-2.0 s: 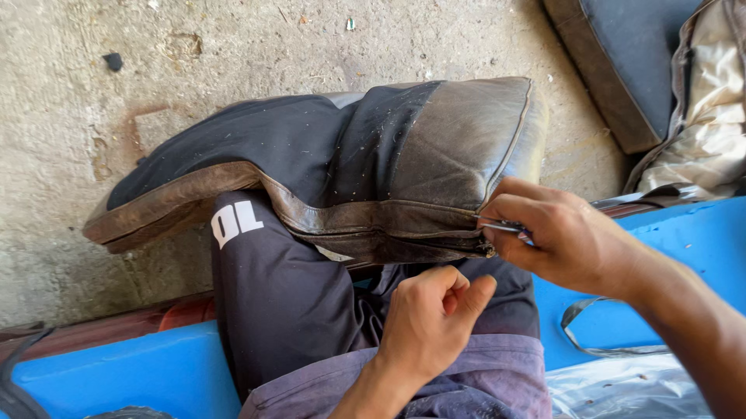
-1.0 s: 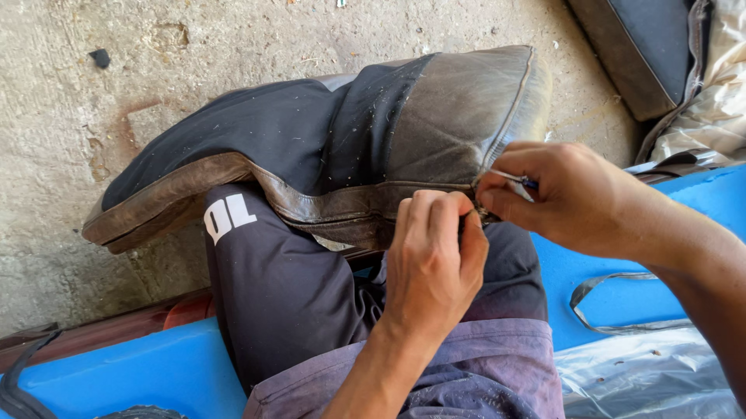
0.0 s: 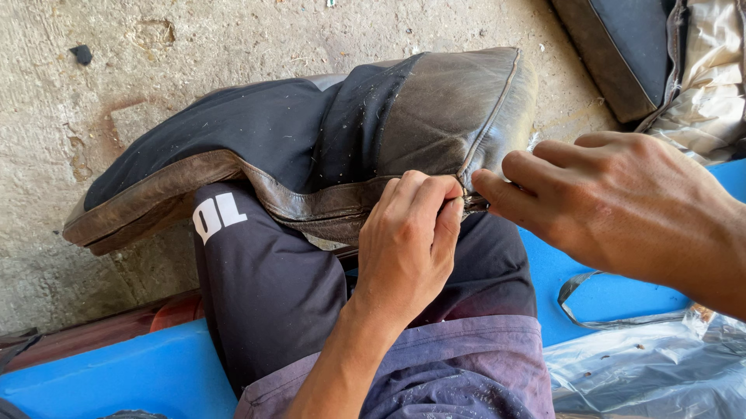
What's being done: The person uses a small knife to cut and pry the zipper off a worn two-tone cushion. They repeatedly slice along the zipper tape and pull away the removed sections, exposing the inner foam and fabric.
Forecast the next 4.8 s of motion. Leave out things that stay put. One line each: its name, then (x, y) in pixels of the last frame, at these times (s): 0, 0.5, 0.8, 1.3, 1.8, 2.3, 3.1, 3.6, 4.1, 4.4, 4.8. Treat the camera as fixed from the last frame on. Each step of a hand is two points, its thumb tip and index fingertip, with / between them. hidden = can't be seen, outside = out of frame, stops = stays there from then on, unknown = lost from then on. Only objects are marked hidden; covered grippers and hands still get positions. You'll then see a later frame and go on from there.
small dark-handled thread snips: (483, 201) (473, 201) (469, 199) (499, 198) (473, 199) (479, 202) (506, 185) (502, 190) (532, 183) (535, 230) (526, 226)
left hand: (464, 198)/(455, 191) (459, 195)/(448, 190) (457, 198)/(447, 193) (457, 209)/(450, 203) (452, 210)/(444, 202) (452, 218)/(451, 205) (463, 218)/(487, 230) (474, 214)/(483, 227) (472, 224)/(480, 253) (477, 227)/(485, 255) (477, 228)/(484, 255)
right hand: (514, 215)/(479, 171) (518, 208)/(483, 170) (515, 198)/(502, 182) (483, 224)/(487, 188) (468, 211)/(465, 179) (470, 221)/(460, 191) (474, 204)/(475, 202) (470, 205)/(487, 195) (505, 202)/(512, 178) (509, 243)/(520, 225) (502, 233)/(516, 233)

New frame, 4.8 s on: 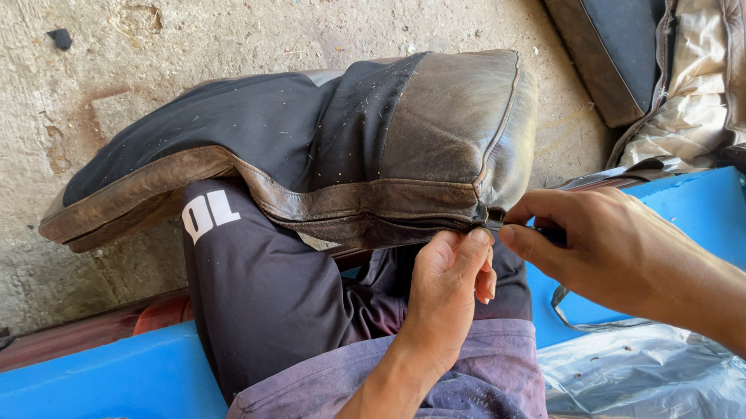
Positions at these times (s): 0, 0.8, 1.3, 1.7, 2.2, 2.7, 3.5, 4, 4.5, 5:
worn black and brown cushion: (324, 142) (329, 142) (328, 141) (329, 142) (328, 140) (335, 141) stops
small dark-handled thread snips: (530, 232) (532, 230) (525, 226) (527, 229) (522, 233) (527, 229) (495, 192) (538, 231) (527, 235) (519, 231)
right hand: (507, 238)/(520, 238) (504, 236)/(525, 240) (494, 233)/(518, 236) (503, 239)/(520, 238) (491, 238)/(511, 240) (500, 254)/(511, 204) (475, 206)/(487, 187) (522, 243)/(524, 220) (504, 239)/(510, 243) (493, 233)/(507, 241)

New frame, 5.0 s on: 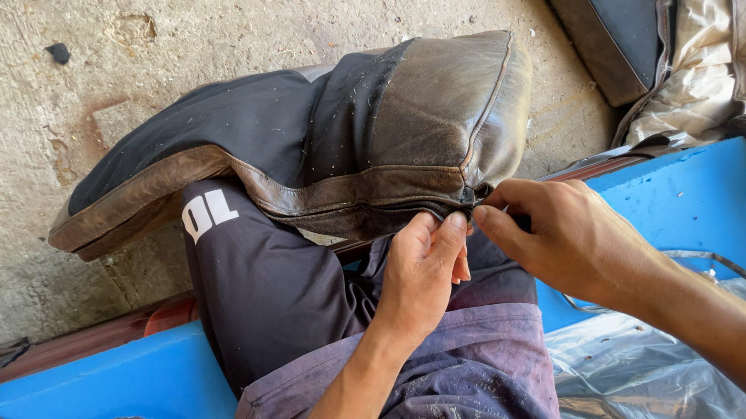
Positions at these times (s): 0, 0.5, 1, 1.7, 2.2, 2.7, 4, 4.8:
small dark-handled thread snips: (508, 214) (511, 218) (509, 230) (456, 195) (497, 205) (502, 239) (500, 228) (492, 224)
left hand: (460, 217)/(471, 238) (457, 219)/(469, 242) (448, 228)/(456, 251) (453, 231)/(460, 256) stops
right hand: (482, 217)/(498, 226) (477, 222)/(495, 223) (476, 236)/(488, 230) (466, 212)/(456, 180) (468, 229)/(476, 188) (478, 252)/(491, 225) (466, 231)/(493, 222) (456, 227)/(479, 222)

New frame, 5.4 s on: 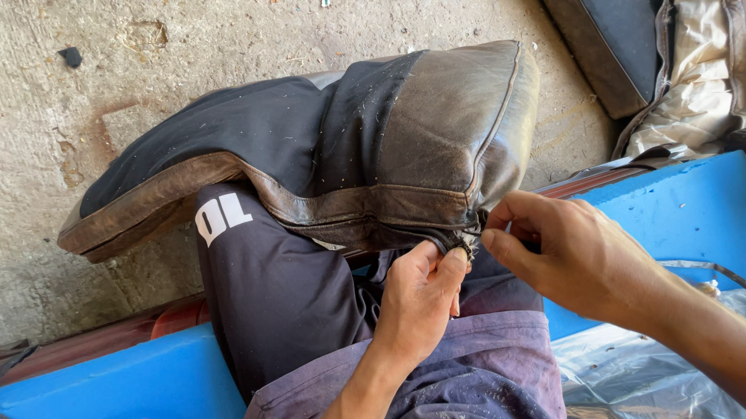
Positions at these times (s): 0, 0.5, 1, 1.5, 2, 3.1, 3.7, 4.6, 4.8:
small dark-handled thread snips: (520, 239) (505, 249) (509, 241) (510, 238) (506, 252) (515, 243) (481, 195) (528, 232) (506, 232)
left hand: (463, 249)/(471, 272) (465, 255)/(471, 276) (470, 253)/(478, 276) (472, 254)/(478, 278) (470, 263)/(478, 285) (468, 260)/(477, 281) (467, 252)/(481, 271) (482, 252)/(489, 271) (484, 255)/(491, 271)
right hand: (488, 241)/(501, 236) (477, 252)/(495, 244) (473, 241)/(495, 239) (471, 239)/(494, 234) (469, 253)/(492, 246) (486, 253)/(501, 253) (469, 207)/(476, 186) (511, 246)/(517, 219) (497, 254)/(508, 231)

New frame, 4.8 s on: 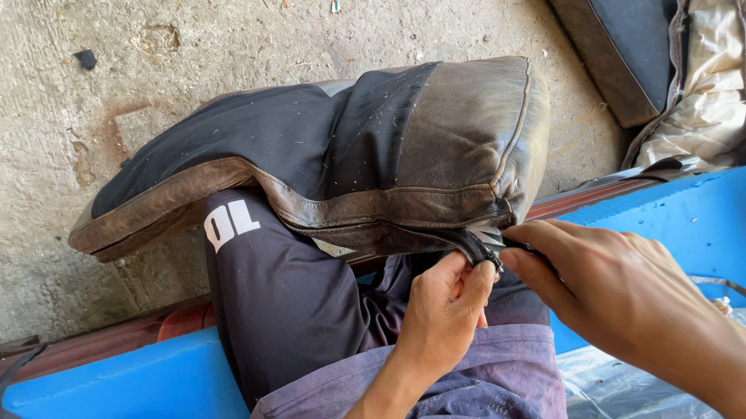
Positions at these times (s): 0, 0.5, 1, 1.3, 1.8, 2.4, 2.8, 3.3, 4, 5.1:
small dark-handled thread snips: (513, 243) (511, 233) (508, 229) (511, 228) (509, 226) (509, 226) (507, 231) (505, 229) (507, 236) (517, 240)
right hand: (504, 265)/(514, 241) (478, 240)/(502, 239) (482, 235)/(512, 240) (482, 238)/(508, 238) (479, 238)/(499, 234) (482, 236)/(501, 234) (481, 245)/(498, 237) (474, 238)/(495, 235) (489, 248)/(509, 239) (483, 243)/(503, 238)

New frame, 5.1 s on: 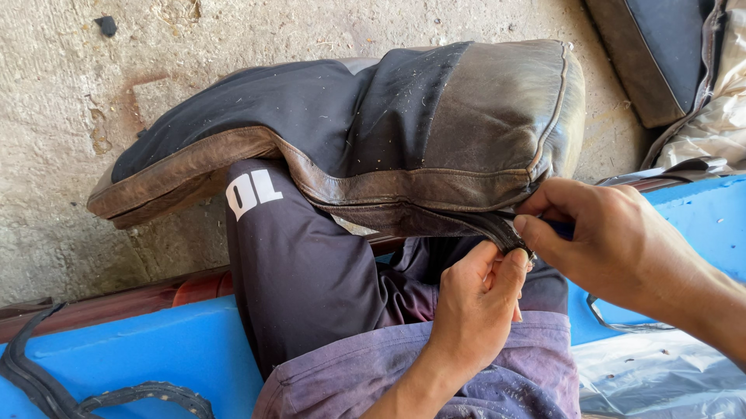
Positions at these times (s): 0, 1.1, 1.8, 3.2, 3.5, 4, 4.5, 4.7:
worn black and brown cushion: (360, 130) (362, 129) (376, 128) (388, 132) (388, 133) (390, 126) (382, 126) (381, 128)
small dark-handled thread snips: (550, 225) (602, 241) (605, 220) (573, 229) (567, 235) (581, 239) (558, 248) (563, 249)
left hand: (524, 253)/(533, 270) (515, 261)/(527, 275) (517, 257)/(522, 271) (544, 261)/(560, 231) (508, 262)/(511, 255) (499, 277)/(496, 276) (537, 290)/(520, 245) (547, 266)/(531, 239)
right hand: (515, 226)/(534, 222) (567, 260)/(571, 239) (578, 222)/(589, 225) (551, 232)/(550, 237) (544, 234)/(549, 245) (543, 233)/(553, 249) (526, 255)/(516, 256) (534, 252)/(517, 258)

